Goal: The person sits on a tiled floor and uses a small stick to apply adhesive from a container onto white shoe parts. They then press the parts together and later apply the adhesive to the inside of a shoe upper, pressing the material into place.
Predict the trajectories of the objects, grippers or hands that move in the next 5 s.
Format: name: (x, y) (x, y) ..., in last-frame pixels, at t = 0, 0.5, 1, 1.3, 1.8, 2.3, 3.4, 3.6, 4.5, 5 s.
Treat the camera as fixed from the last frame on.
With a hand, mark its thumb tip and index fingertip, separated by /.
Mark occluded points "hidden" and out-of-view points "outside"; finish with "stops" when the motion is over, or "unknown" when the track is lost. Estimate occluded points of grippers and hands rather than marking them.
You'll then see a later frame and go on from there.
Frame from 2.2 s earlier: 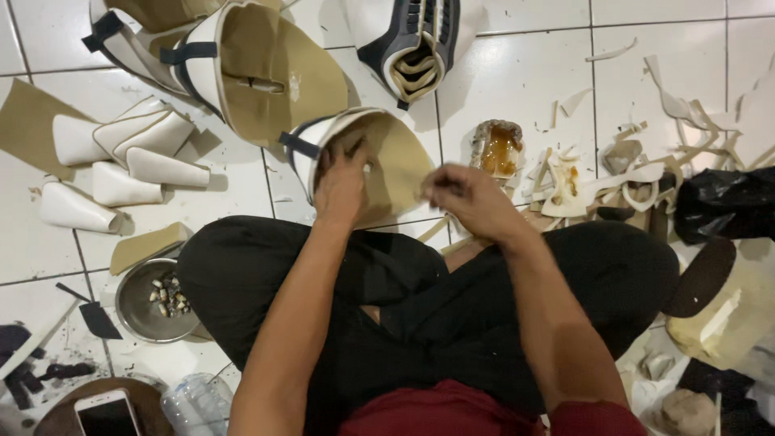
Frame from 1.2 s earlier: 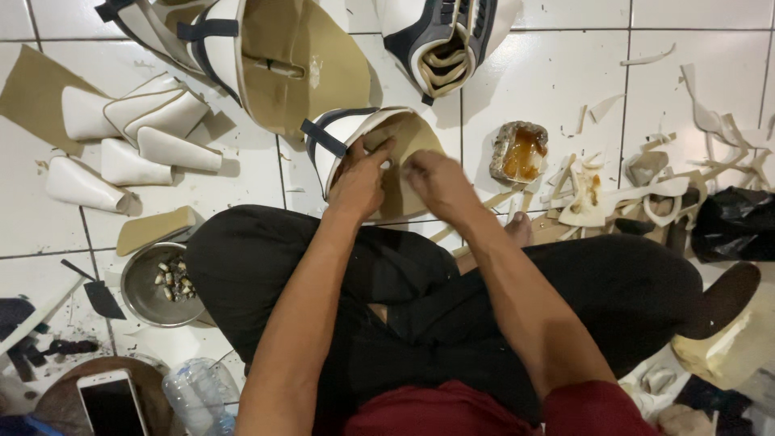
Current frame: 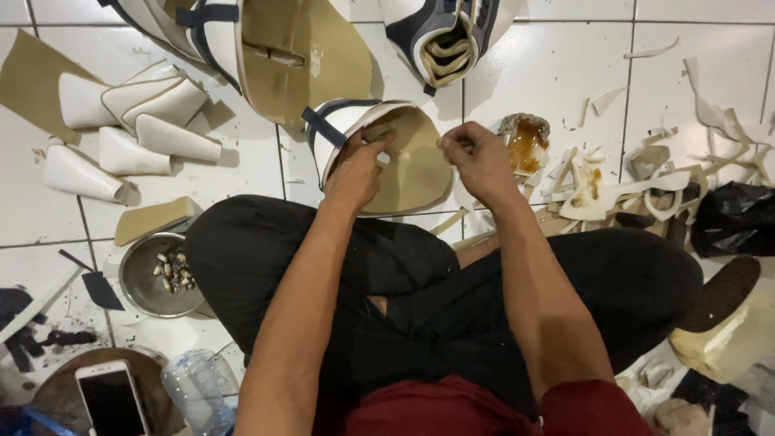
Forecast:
small glue stick: (440, 144) (474, 171) (532, 130) (529, 143) (553, 140) (523, 181) (397, 159) (409, 150) (409, 149) (400, 157)
right hand: (441, 147)/(439, 142) (480, 171)/(478, 161) (533, 139)/(532, 133) (528, 153)/(526, 149) (556, 143)/(559, 140) (525, 183)/(530, 187) (398, 173)/(401, 169) (410, 161)/(410, 157) (411, 151)/(411, 147) (406, 165)/(407, 163)

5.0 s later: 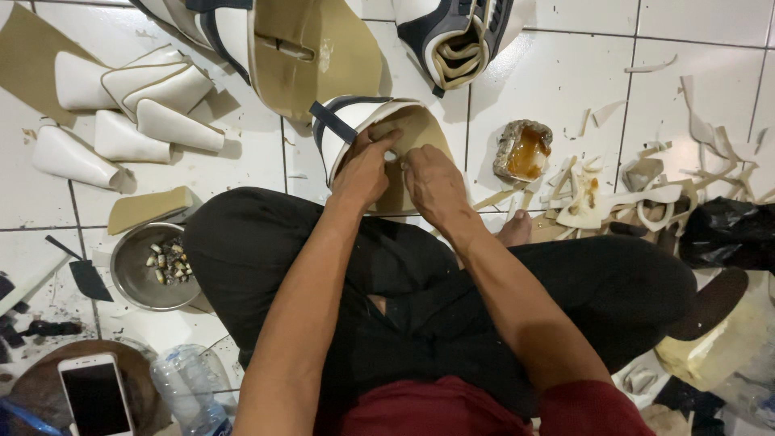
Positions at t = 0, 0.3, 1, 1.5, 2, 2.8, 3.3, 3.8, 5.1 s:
small glue stick: (403, 159) (399, 165) (415, 149) (400, 163) (418, 168) (410, 159) (398, 167) (414, 154) (451, 179)
right hand: (409, 167)/(410, 165) (405, 179)/(406, 179) (415, 155)/(415, 151) (403, 173)/(402, 171) (421, 176)/(416, 172) (418, 162)/(413, 158) (401, 180)/(403, 177) (418, 160)/(416, 151) (452, 185)/(454, 178)

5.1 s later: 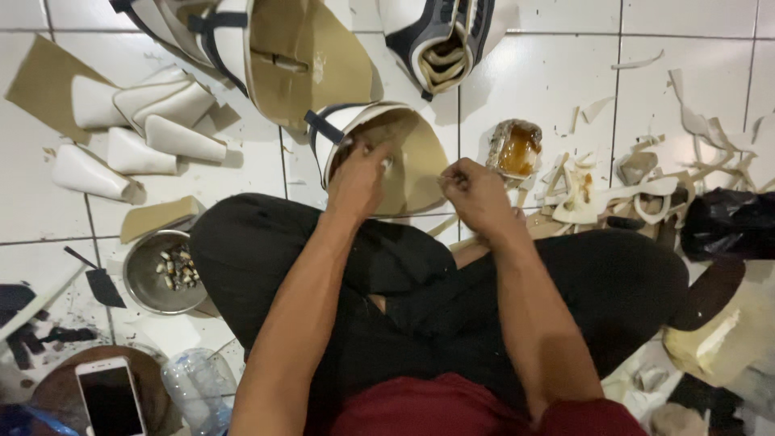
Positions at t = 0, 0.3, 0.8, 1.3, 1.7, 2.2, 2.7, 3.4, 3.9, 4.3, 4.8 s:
white and navy shoe upper with tan lining: (380, 156) (379, 160) (383, 155) (386, 154) (385, 157) (387, 159) outside outside stops
white and navy shoe upper with tan lining: (441, 31) (441, 31) (441, 31) (441, 31) (441, 31) (441, 31) (441, 31) outside outside (557, 43) (391, 161)
small glue stick: (442, 180) (436, 156) (415, 162) (390, 164) (402, 206) (498, 191) (465, 181) (461, 178) (455, 182) (475, 169) (538, 142)
left hand: (379, 168)/(393, 144) (344, 176)/(311, 132) (355, 179)/(306, 133) (351, 179)/(306, 132) (348, 179)/(307, 132) (317, 154)/(293, 129) outside (443, 87)/(436, 81) (460, 71)/(461, 75) (452, 101)/(450, 66) (326, 137)/(329, 133)
right hand: (443, 186)/(445, 179) (436, 158)/(437, 153) (416, 167)/(415, 160) (395, 177)/(397, 175) (403, 208)/(400, 206) (496, 198)/(498, 189) (468, 190)/(464, 183) (464, 185)/(461, 181) (458, 185)/(457, 180) (479, 172)/(479, 165) (541, 152)/(539, 149)

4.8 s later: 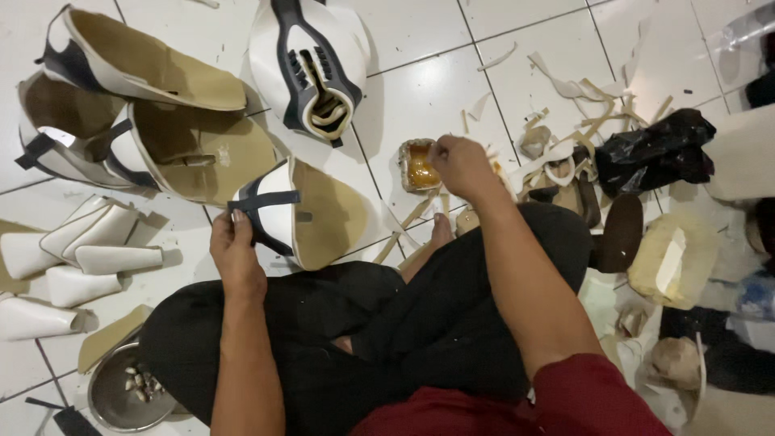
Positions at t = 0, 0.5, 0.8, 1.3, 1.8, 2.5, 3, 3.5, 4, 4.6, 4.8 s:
small glue stick: (430, 153) (424, 155) (426, 157) (428, 180) (324, 213) (317, 203) (314, 213) (306, 217) (343, 182) (435, 155) (428, 153)
left hand: (238, 212)/(242, 207) (238, 207)/(220, 199) (240, 201)/(216, 194) (254, 200)/(209, 198) (299, 234)/(296, 210) (298, 234)/(298, 197) (296, 235)/(296, 194) (295, 233)/(302, 199) (291, 237)/(295, 202) (305, 230)/(295, 193) (309, 231)/(297, 197)
right hand: (434, 160)/(434, 157) (432, 161)/(430, 156) (430, 165)/(432, 164) (427, 194)/(430, 193) (324, 214)/(328, 207) (318, 203)/(320, 200) (317, 216)/(318, 213) (322, 234)/(316, 230) (346, 183)/(346, 180) (435, 164)/(435, 163) (428, 160)/(429, 155)

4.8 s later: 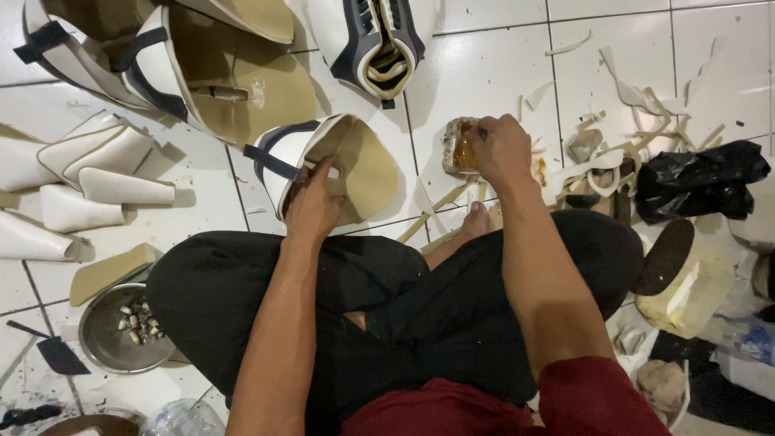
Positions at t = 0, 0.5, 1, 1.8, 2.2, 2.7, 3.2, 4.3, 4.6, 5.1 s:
small glue stick: (477, 131) (474, 136) (487, 132) (479, 156) (427, 200) (365, 171) (353, 162) (351, 166) (344, 177) (387, 204)
left hand: (340, 193)/(333, 152) (339, 190)/(333, 150) (340, 190)/(333, 149) (341, 190)/(333, 149) (339, 189)/(333, 148) (333, 190)/(329, 147) (327, 191)/(327, 150) (322, 191)/(329, 150) stops
right hand: (477, 138)/(477, 133) (479, 141)/(477, 140) (490, 136)/(495, 135) (479, 170)/(481, 173) (432, 208)/(431, 210) (364, 176)/(368, 170) (355, 165)/(358, 161) (353, 170)/(354, 167) (346, 186)/(347, 182) (388, 205)/(385, 202)

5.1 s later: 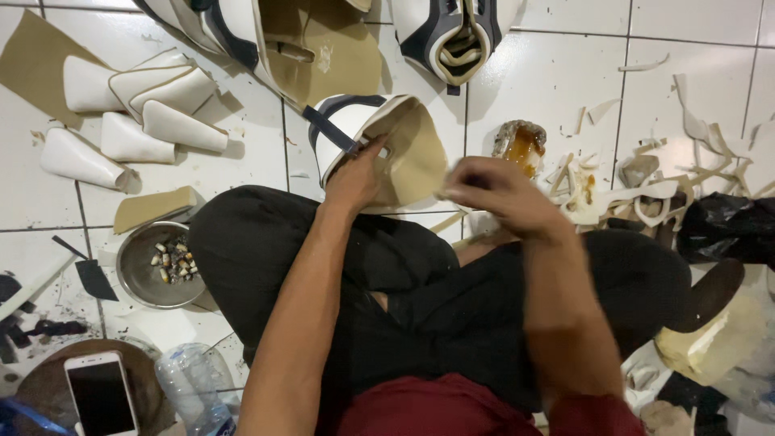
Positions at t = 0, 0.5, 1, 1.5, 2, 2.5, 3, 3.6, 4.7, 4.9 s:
white and navy shoe upper with tan lining: (379, 149) (390, 145) (378, 144) (377, 141) (382, 138) (380, 150) (411, 172) (287, 22) outside outside
white and navy shoe upper with tan lining: (454, 29) (454, 29) (454, 29) (454, 29) (454, 29) (454, 29) (454, 29) (454, 29) outside outside
small glue stick: (442, 193) (473, 180) (412, 152) (400, 145) (392, 154) (396, 188) (516, 224) (470, 199) (464, 188) (463, 190)
left hand: (366, 173)/(385, 134) (363, 168)/(376, 149) (348, 164)/(314, 123) (341, 167)/(314, 120) (343, 166)/(316, 118) (344, 171)/(313, 120) (347, 165)/(339, 136) (159, 21)/(145, 9) (454, 73)/(458, 76) (497, 46)/(503, 46)
right hand: (444, 193)/(440, 190) (476, 185)/(479, 178) (416, 157)/(416, 151) (403, 148)/(406, 144) (396, 159)/(394, 156) (395, 191)/(392, 189) (517, 234)/(515, 224) (474, 207)/(474, 202) (467, 198)/(464, 197) (468, 198)/(466, 199)

